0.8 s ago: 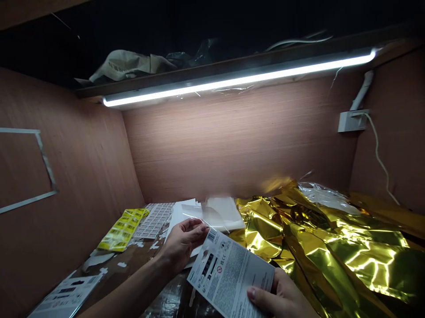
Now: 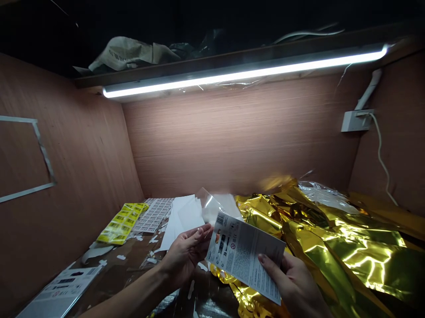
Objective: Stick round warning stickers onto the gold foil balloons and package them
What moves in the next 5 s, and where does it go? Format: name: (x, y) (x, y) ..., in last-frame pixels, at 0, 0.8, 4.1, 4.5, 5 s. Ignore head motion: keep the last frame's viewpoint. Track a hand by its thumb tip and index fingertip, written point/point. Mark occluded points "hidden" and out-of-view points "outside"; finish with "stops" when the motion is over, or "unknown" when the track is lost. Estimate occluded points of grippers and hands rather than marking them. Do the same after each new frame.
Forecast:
printed card with folded gold balloon: (246, 254) (249, 246) hidden (231, 245) (229, 248)
clear plastic bag: (210, 212) (213, 223) hidden (231, 245) (229, 248)
left hand: (206, 230)/(211, 226) (214, 241)/(218, 235) unknown
right hand: (258, 254)/(253, 265) (268, 247)/(270, 255) unknown

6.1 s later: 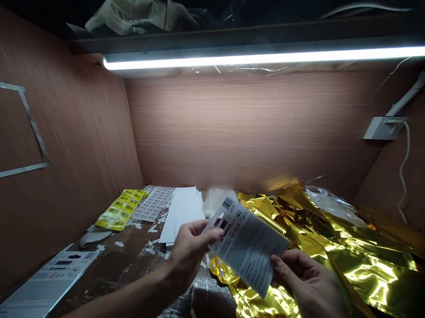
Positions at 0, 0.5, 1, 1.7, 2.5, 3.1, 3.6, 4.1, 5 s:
printed card with folded gold balloon: (247, 245) (244, 249) (244, 243) (235, 242) (224, 238) (226, 245) (229, 251) (231, 257) (230, 263)
clear plastic bag: (247, 245) (244, 249) (244, 243) (235, 242) (224, 238) (227, 246) (229, 253) (232, 260) (233, 271)
left hand: (223, 224)/(226, 223) (214, 219)/(208, 213) (208, 216)/(214, 208) (230, 238)/(232, 224) (233, 242)/(228, 230) unknown
right hand: (270, 257)/(275, 267) (269, 259)/(273, 270) (269, 257)/(276, 268) (262, 264)/(251, 261) (252, 263)/(249, 276) (304, 192)/(306, 187) (302, 200)/(303, 194) (300, 191)/(304, 187) (315, 281)/(314, 299)

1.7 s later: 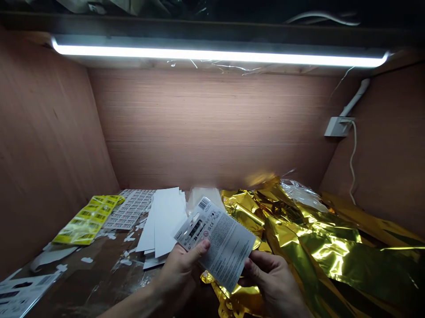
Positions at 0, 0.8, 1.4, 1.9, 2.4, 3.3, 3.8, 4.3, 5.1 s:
printed card with folded gold balloon: (216, 242) (205, 239) (208, 245) (211, 251) (214, 257) (213, 264) (217, 265) (217, 274) (223, 287)
clear plastic bag: (216, 242) (205, 239) (209, 246) (212, 253) (215, 259) (216, 271) (221, 276) (219, 277) (224, 291)
thin white straw: hidden hidden hidden hidden hidden (265, 274) (258, 269) (252, 264) hidden
right hand: (243, 260)/(233, 258) (232, 260)/(231, 274) (280, 186)/(281, 181) (279, 193)/(279, 188) (277, 186)/(280, 182) (287, 269)/(287, 286) unknown

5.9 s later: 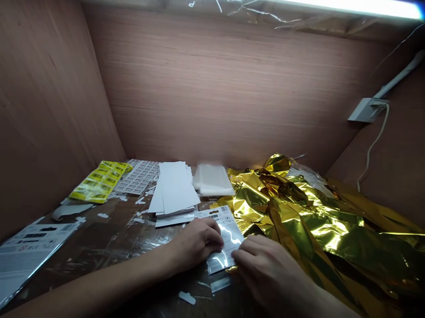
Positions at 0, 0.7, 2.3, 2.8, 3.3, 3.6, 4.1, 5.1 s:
clear plastic bag: (221, 244) (224, 242) (224, 248) (224, 240) (224, 238) (224, 236) (223, 235) (221, 234)
adhesive backing strip: (220, 284) hidden (346, 181) hidden hidden hidden hidden hidden
left hand: (225, 249)/(227, 252) (224, 249)/(226, 250) (219, 250)/(225, 253) (231, 292)/(224, 296) (234, 295)/(233, 281) (236, 290)/(229, 278) (224, 263)/(229, 272) (206, 266)/(222, 268)
right hand: (243, 264)/(242, 277) (226, 296)/(219, 292) (354, 206)/(343, 202) (267, 262)/(253, 223) (273, 270)/(243, 258) (262, 270)/(246, 267) (252, 250)/(251, 255) (231, 251)/(226, 227)

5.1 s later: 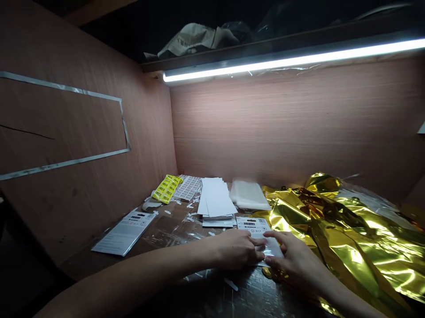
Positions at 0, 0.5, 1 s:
printed card with folded gold balloon: (259, 238) (261, 243) (234, 210)
clear plastic bag: (259, 238) (261, 243) (234, 210)
left hand: (246, 262)/(261, 267) (242, 263)/(245, 270) (231, 223)/(230, 201)
right hand: (269, 257)/(264, 236) (284, 260)/(271, 240) (259, 234)/(250, 217)

